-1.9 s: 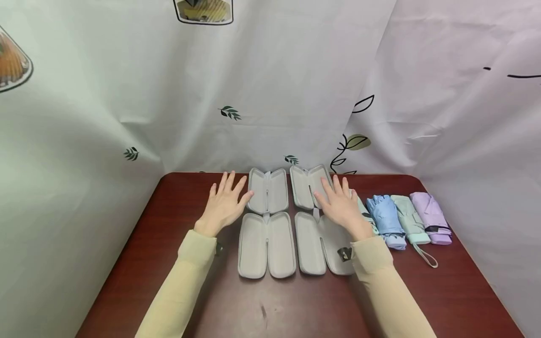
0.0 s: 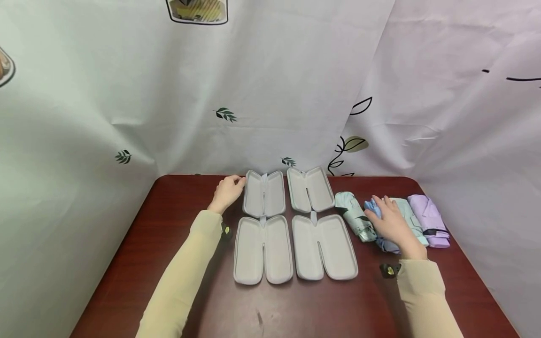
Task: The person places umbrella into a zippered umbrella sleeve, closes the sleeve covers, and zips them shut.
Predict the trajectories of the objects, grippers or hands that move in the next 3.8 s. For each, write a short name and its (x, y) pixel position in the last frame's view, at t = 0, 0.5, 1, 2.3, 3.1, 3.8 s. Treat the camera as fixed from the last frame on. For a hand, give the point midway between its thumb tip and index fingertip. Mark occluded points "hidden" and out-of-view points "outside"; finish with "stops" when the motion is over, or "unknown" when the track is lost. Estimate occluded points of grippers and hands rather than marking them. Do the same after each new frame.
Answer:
blue folded umbrella: (380, 225) (380, 225) (382, 224) (382, 224) (377, 208) (323, 176)
right hand: (369, 205) (379, 209) (384, 213) (386, 223) (381, 205) (327, 174)

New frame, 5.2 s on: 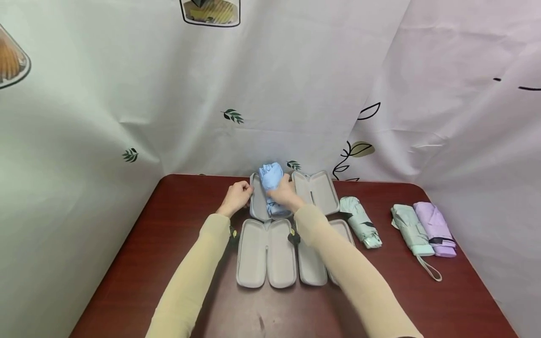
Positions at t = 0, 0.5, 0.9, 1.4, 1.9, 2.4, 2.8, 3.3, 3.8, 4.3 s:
right hand: (272, 184) (277, 187) (275, 187) (277, 187) (276, 192) (276, 195) (275, 197) (288, 196) (286, 202) (284, 203)

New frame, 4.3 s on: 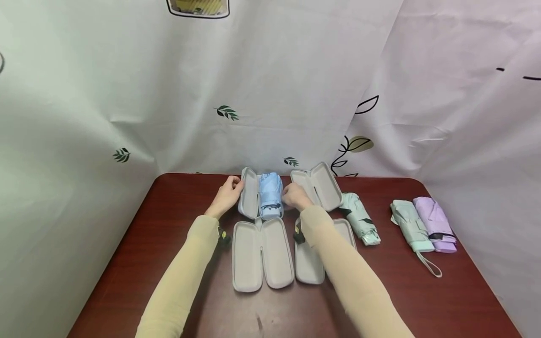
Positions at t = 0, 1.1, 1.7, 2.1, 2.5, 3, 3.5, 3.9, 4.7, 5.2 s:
blue zippered umbrella case: (259, 193) (267, 193) stops
left hand: (238, 182) (253, 185) (259, 186) (262, 186) (264, 186) (260, 187) (258, 193) (258, 191) (257, 193) (253, 194)
right hand: (282, 201) (279, 201) (278, 201) (279, 200) (272, 193) (274, 189) (271, 185) (264, 187) (267, 200) (266, 200)

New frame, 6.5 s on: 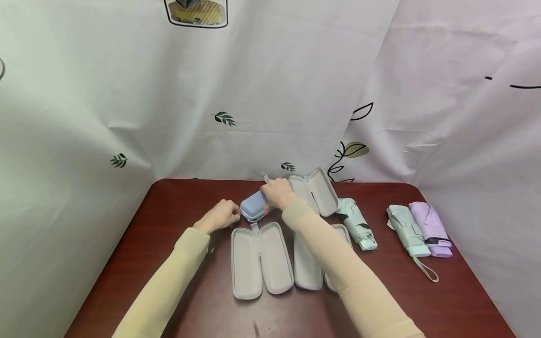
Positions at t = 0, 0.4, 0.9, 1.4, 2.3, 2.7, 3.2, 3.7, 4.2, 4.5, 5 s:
left hand: (234, 220) (237, 221) (237, 221) (236, 215) (236, 219) (241, 220) (239, 217) (242, 213) (251, 220) (251, 223) (244, 221)

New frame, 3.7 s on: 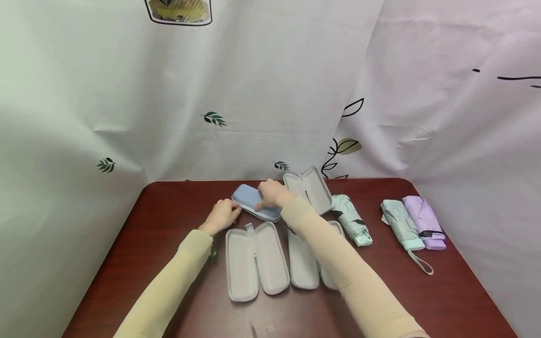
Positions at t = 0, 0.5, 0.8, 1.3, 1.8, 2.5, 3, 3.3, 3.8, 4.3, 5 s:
left hand: (235, 214) (245, 221) (245, 224) (238, 222) (232, 218) (224, 220) (227, 221) (226, 221) (227, 219) (228, 219) (225, 214)
right hand: (253, 204) (249, 199) (249, 197) (251, 199) (249, 207) (245, 206) (242, 205) (245, 201) (251, 196) (250, 198) (251, 204)

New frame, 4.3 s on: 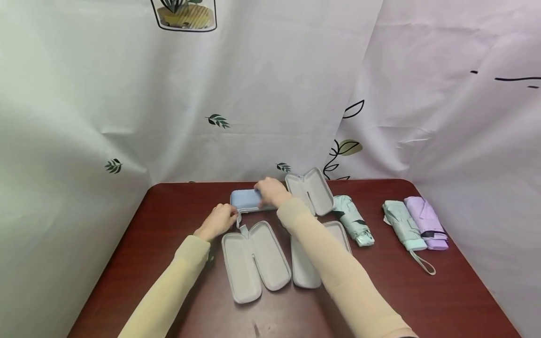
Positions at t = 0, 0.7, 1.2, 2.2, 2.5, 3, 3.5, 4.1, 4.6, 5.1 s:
left hand: (231, 219) (228, 214) (230, 221) (243, 209) (255, 203) (275, 200) (290, 193) stops
right hand: (252, 199) (254, 204) (248, 201) (267, 187) (290, 186) (324, 195) (352, 208) (352, 216) stops

